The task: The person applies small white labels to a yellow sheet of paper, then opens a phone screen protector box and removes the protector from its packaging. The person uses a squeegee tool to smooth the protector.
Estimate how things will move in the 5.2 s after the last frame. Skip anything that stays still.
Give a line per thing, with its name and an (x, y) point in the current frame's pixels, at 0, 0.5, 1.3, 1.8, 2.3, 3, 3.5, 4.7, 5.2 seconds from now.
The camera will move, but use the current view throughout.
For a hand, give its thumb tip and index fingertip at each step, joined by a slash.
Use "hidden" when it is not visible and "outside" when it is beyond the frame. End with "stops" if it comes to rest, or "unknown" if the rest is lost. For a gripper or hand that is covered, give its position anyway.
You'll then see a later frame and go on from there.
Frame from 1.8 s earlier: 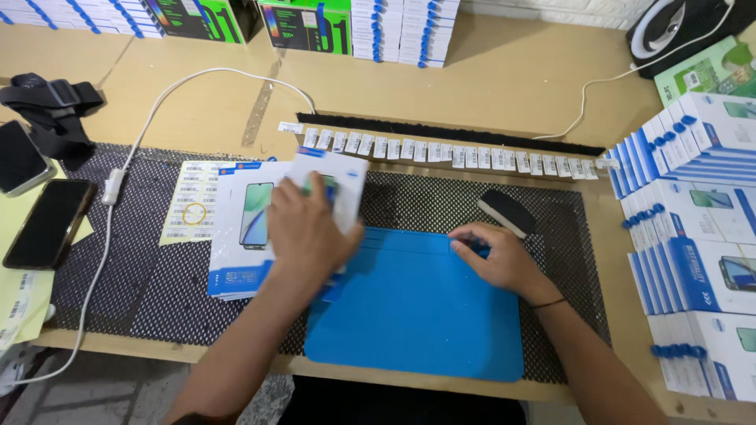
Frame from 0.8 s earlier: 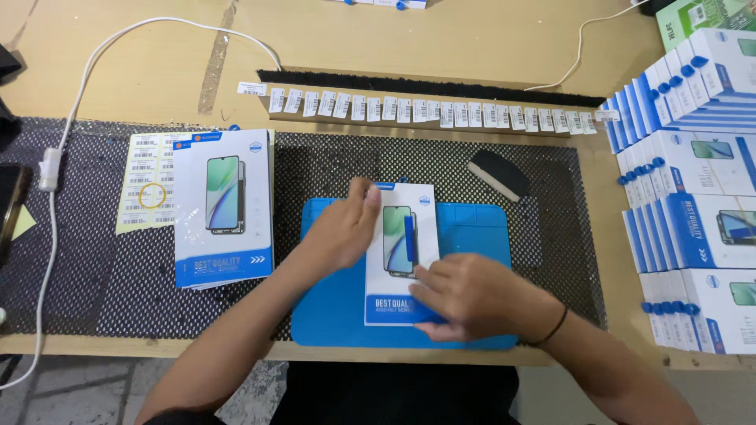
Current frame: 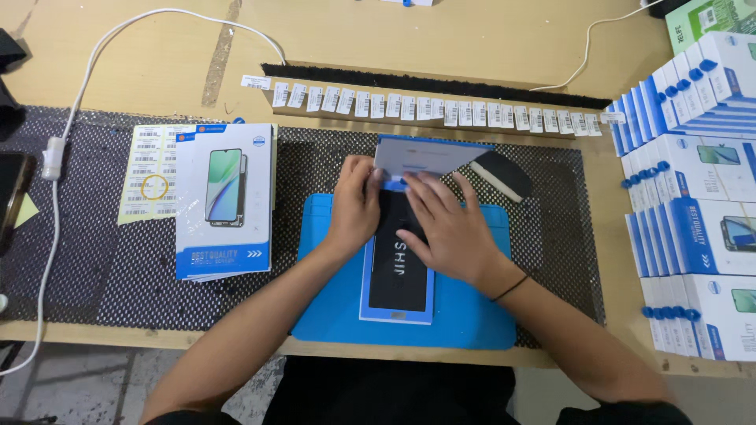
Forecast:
white and blue flip-lid box: (399, 242) (394, 213) (373, 196) (369, 195) (364, 190) (364, 190) (356, 188) (349, 187) (349, 187)
black Sunshine foam insert: (399, 257) (397, 270) (506, 237) (530, 249) stops
black phone screen panel: hidden hidden (370, 261) (370, 261) (351, 251) (417, 172) (474, 216) (398, 139) (402, 143)
clear printed protective film: hidden hidden hidden hidden hidden (420, 172) (468, 216) (468, 221) (463, 233)
left hand: (378, 171)/(387, 171) (351, 158)/(363, 173) (423, 211)/(378, 148) (358, 187)/(338, 166) (327, 202)/(324, 207) (338, 207)/(327, 191) (387, 203)/(371, 183) (410, 228)/(385, 183) (416, 239)/(392, 189)
right hand: (397, 231)/(405, 194) (387, 238)/(396, 208) (494, 184)/(493, 175) (381, 239)/(378, 204) (344, 211)/(372, 194) (475, 142)/(474, 128) (514, 169)/(513, 158) (547, 200)/(542, 206) (527, 212)/(525, 212)

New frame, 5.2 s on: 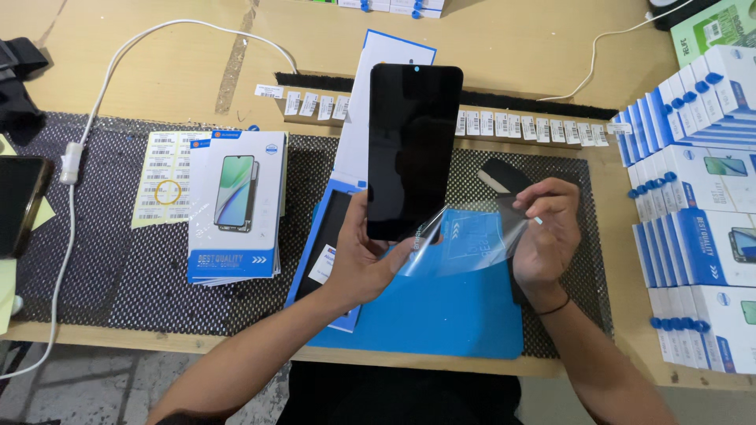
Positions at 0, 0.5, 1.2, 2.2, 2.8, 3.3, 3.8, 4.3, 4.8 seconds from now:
black phone screen panel: (412, 152) (421, 159) (421, 158) (410, 141) (444, 225) (455, 246) (448, 249) (443, 249) (436, 254)
clear printed protective film: (468, 240) (465, 242) (460, 242) (442, 227) (444, 223) (453, 239) (453, 228) (450, 236) (438, 240)
left hand: (423, 245)/(399, 196) (416, 246)/(398, 205) (415, 244)/(397, 202) (408, 215)/(395, 174) (390, 217)/(397, 224) (405, 233)/(411, 256) (386, 224)/(386, 247) (392, 222)/(419, 233) (382, 201)/(399, 223)
right hand: (532, 220)/(530, 219) (525, 218)/(523, 218) (516, 221)/(513, 221) (480, 263)/(478, 258) (517, 222)/(506, 214) (513, 208)/(511, 213) (527, 213)/(522, 221) (529, 224)/(522, 230) (516, 244)/(510, 248)

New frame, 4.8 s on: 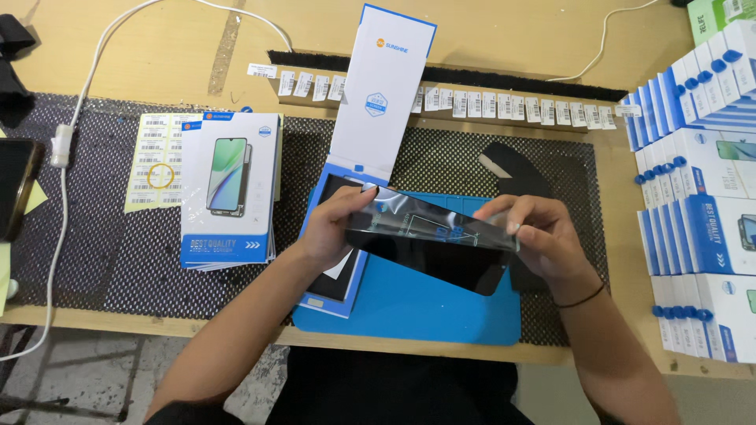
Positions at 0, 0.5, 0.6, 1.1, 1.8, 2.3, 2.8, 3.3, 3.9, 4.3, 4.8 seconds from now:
black phone screen panel: (431, 241) (429, 232) (429, 231) (440, 230) (552, 196) (504, 193) (474, 209) (473, 207) (526, 177) (536, 103) (563, 88)
clear printed protective film: (436, 227) (433, 222) (433, 221) (448, 215) (572, 169) (517, 171) (479, 186) (479, 188) (547, 155) (546, 129) (570, 90)
left hand: (378, 186)/(396, 209) (378, 181)/(393, 212) (377, 184)/(388, 213) (385, 202)/(403, 222) (417, 125)/(490, 141) (389, 91)/(426, 129) (353, 67)/(413, 110) (364, 88)/(419, 124) (419, 105)/(361, 165) (429, 76)/(451, 114) (458, 151)/(507, 51)
right hand: (517, 230)/(510, 234) (510, 232)/(504, 236) (509, 227)/(502, 232) (527, 194)/(517, 201) outside (725, 175)/(695, 170) (694, 229)/(663, 227) (709, 215)/(673, 217) outside/(743, 133) outside (739, 55)/(734, 58)

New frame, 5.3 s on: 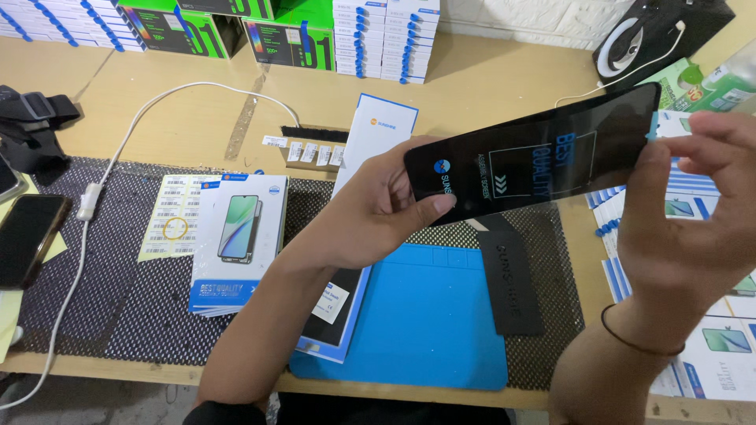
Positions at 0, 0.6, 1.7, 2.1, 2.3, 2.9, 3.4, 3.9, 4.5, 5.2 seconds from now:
black phone screen panel: (532, 155) (517, 102) (529, 135) (476, 159) (458, 202) (437, 267) (418, 296) stops
clear printed protective film: (532, 159) (552, 180) (537, 157) (477, 159) (458, 202) (438, 267) (418, 296) stops
black felt-edged squeegee: (490, 223) (490, 223) (490, 223) (490, 223) (490, 223) (490, 223) (490, 223) (478, 221) (415, 334) (412, 335)
left hand: (453, 199)/(469, 152) (438, 182)/(444, 123) (461, 199)/(473, 139) (442, 218)/(438, 172) (430, 259)/(424, 225) (419, 289)/(414, 295) (404, 292)/(387, 297) (411, 255)/(406, 246) (420, 244)/(413, 249) (427, 235)/(419, 238)
right hand: (661, 138)/(665, 146) (695, 184)/(681, 160) (717, 145)/(700, 136) (559, 161)/(533, 147) (497, 230)/(481, 219) (467, 253)/(457, 251) (485, 238)/(489, 226) (484, 233)/(496, 214) (433, 368)/(423, 357) (443, 368)/(414, 350)

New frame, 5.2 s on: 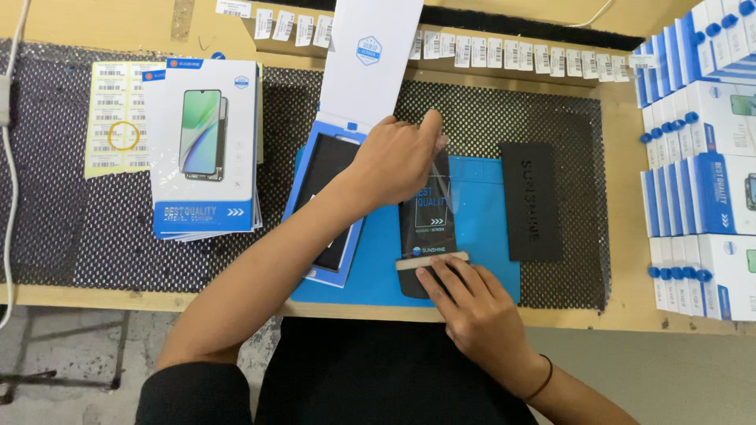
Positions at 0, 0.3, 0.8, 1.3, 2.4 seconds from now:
black felt-edged squeegee: (431, 274) (424, 267) (424, 160) (475, 158) (472, 247)
left hand: (442, 138)/(430, 142) (441, 135)/(424, 137) (426, 121)/(411, 128) (419, 167)/(410, 150) (422, 183)/(413, 155)
right hand: (453, 289)/(421, 271) (443, 282)/(418, 263) (439, 189)/(414, 173) (477, 163)/(475, 148) (451, 257)/(457, 233)

